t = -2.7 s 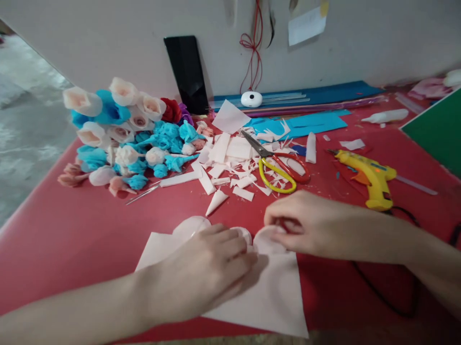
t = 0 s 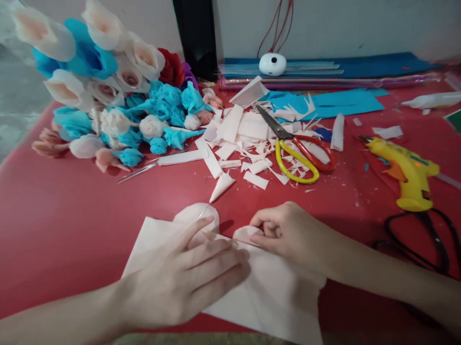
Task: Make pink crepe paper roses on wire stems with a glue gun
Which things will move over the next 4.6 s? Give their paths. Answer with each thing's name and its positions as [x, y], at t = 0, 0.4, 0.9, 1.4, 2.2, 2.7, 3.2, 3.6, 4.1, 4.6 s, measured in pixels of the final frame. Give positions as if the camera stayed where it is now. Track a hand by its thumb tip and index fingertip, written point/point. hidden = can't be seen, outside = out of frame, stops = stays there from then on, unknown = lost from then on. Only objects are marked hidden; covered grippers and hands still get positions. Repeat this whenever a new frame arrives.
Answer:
pink crepe paper rosebud on wire stem: [222, 186] [222, 186] [222, 186] [222, 186] [222, 161] [346, 226] [271, 276] [288, 183] [255, 310] [258, 305]
pink crepe paper petal: [247, 236] [247, 221] stops
large pink crepe paper sheet: [238, 292] [239, 287] [230, 275] stops
left hand: [221, 273]/[247, 267] [224, 274]/[243, 263] [226, 265]/[243, 252] [208, 238]/[222, 236] [221, 171]/[206, 181] unknown
right hand: [244, 236]/[254, 242] [280, 219]/[281, 226] [279, 223]/[282, 225] [275, 214]/[277, 217] [291, 171]/[279, 167] [348, 193]/[307, 192] [283, 220]/[269, 219] [314, 172]/[289, 170] [274, 264]/[257, 248] [290, 262]/[272, 246]

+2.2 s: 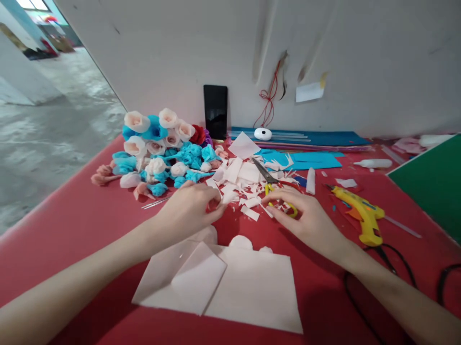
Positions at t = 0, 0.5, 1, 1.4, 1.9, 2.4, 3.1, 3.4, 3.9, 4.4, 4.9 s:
pink crepe paper rosebud on wire stem: [227, 197] [293, 237] [258, 282] [269, 215] [246, 308] [248, 301] [246, 300] [246, 301] [249, 288] [245, 293] [252, 262]
left hand: [226, 204]/[215, 210] [280, 217]/[294, 198] [286, 257]/[317, 236] [237, 201]/[256, 193] [290, 272]/[284, 251] [306, 267]/[304, 259] [278, 213]/[279, 218] [264, 192]/[253, 197] [248, 187]/[245, 187] [301, 261]/[298, 254] [241, 169]/[231, 188]
right hand: [270, 207]/[263, 204] [287, 218]/[271, 217] [264, 238]/[256, 239] [280, 208]/[269, 206] [259, 272]/[248, 261] [268, 267]/[258, 260] [261, 266]/[250, 254] [261, 267]/[249, 257] [255, 262]/[245, 249] [252, 267]/[252, 267] [266, 236]/[258, 233]

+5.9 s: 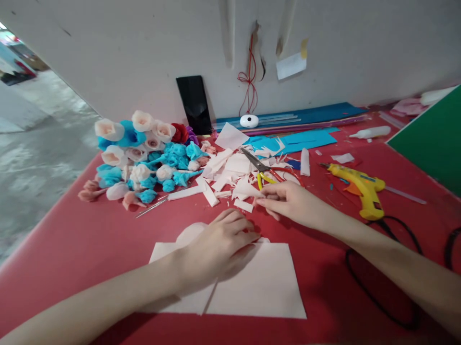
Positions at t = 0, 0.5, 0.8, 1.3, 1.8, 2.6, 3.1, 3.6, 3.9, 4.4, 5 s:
pink crepe paper rosebud on wire stem: [245, 192] [244, 191] [242, 201] [244, 197] [240, 210] [272, 201] [264, 197] [272, 200] [267, 205] [257, 200] [281, 172]
pink crepe paper petal: [234, 237] [234, 237] [238, 243] [232, 244] [228, 197] hidden hidden hidden hidden hidden [276, 149]
left hand: [257, 243]/[265, 241] [240, 240]/[247, 243] [238, 237]/[247, 240] [233, 234]/[242, 239] [226, 199]/[231, 200] [256, 198]/[299, 191] [269, 207]/[283, 180] [239, 185]/[252, 191] [240, 187]/[246, 192] [236, 188]/[239, 199] [233, 175]/[224, 204]
right hand: [255, 200]/[264, 209] [253, 204]/[262, 210] [254, 206]/[249, 204] [254, 205]/[249, 203] [250, 219]/[244, 215] [264, 209]/[259, 206] [260, 218]/[255, 204] [268, 212]/[265, 213] [269, 213]/[264, 214] [267, 210]/[264, 211] [275, 195]/[269, 191]

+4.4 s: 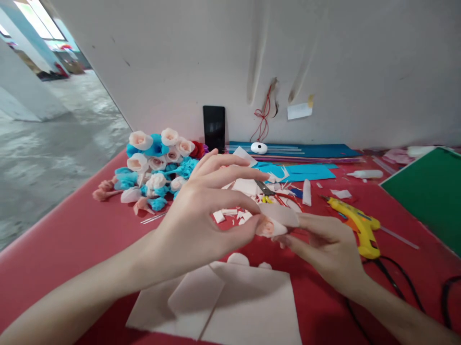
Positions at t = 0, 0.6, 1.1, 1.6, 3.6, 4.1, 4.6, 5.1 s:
pink crepe paper rosebud on wire stem: [272, 224] [292, 202] [277, 210] [284, 214] [279, 215] [278, 215] [281, 214] [266, 231]
pink crepe paper petal: [282, 215] [300, 190] [287, 203] [287, 202] [272, 217] [272, 217] [277, 219] [269, 236]
left hand: [259, 212]/[261, 221] [259, 201]/[249, 224] [278, 224]/[277, 191] [283, 238]/[296, 239] [282, 232]/[282, 238] [276, 229]/[275, 214] [275, 236]/[275, 206] [270, 241]/[289, 220]
right hand: [278, 235]/[276, 235] [286, 221]/[281, 217] [272, 230]/[267, 222] [278, 235]/[273, 228] [280, 233]/[273, 233] [283, 233]/[279, 235] [284, 233]/[276, 231] [277, 244]/[280, 241]

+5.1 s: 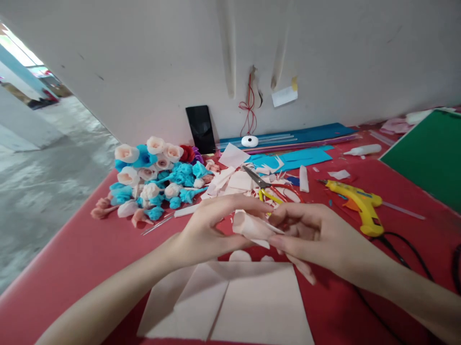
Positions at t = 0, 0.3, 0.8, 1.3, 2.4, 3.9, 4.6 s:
pink crepe paper rosebud on wire stem: [254, 227] [256, 236] [273, 249] [274, 249] [267, 245] [263, 226] [274, 238]
yellow hot glue gun: [362, 202] [362, 202] [362, 202] [362, 202] [362, 202] [357, 199] [383, 194]
left hand: [259, 236]/[272, 212] [260, 247]/[276, 227] [265, 251]/[264, 261] [263, 253]/[268, 259] [269, 244]/[270, 252] [257, 224]/[259, 228] [272, 245]/[269, 241]
right hand: [265, 238]/[270, 235] [269, 244]/[274, 243] [278, 259]/[282, 255] [279, 259]/[285, 255] [279, 251]/[281, 252] [351, 196]/[347, 188] [389, 196]/[383, 202]

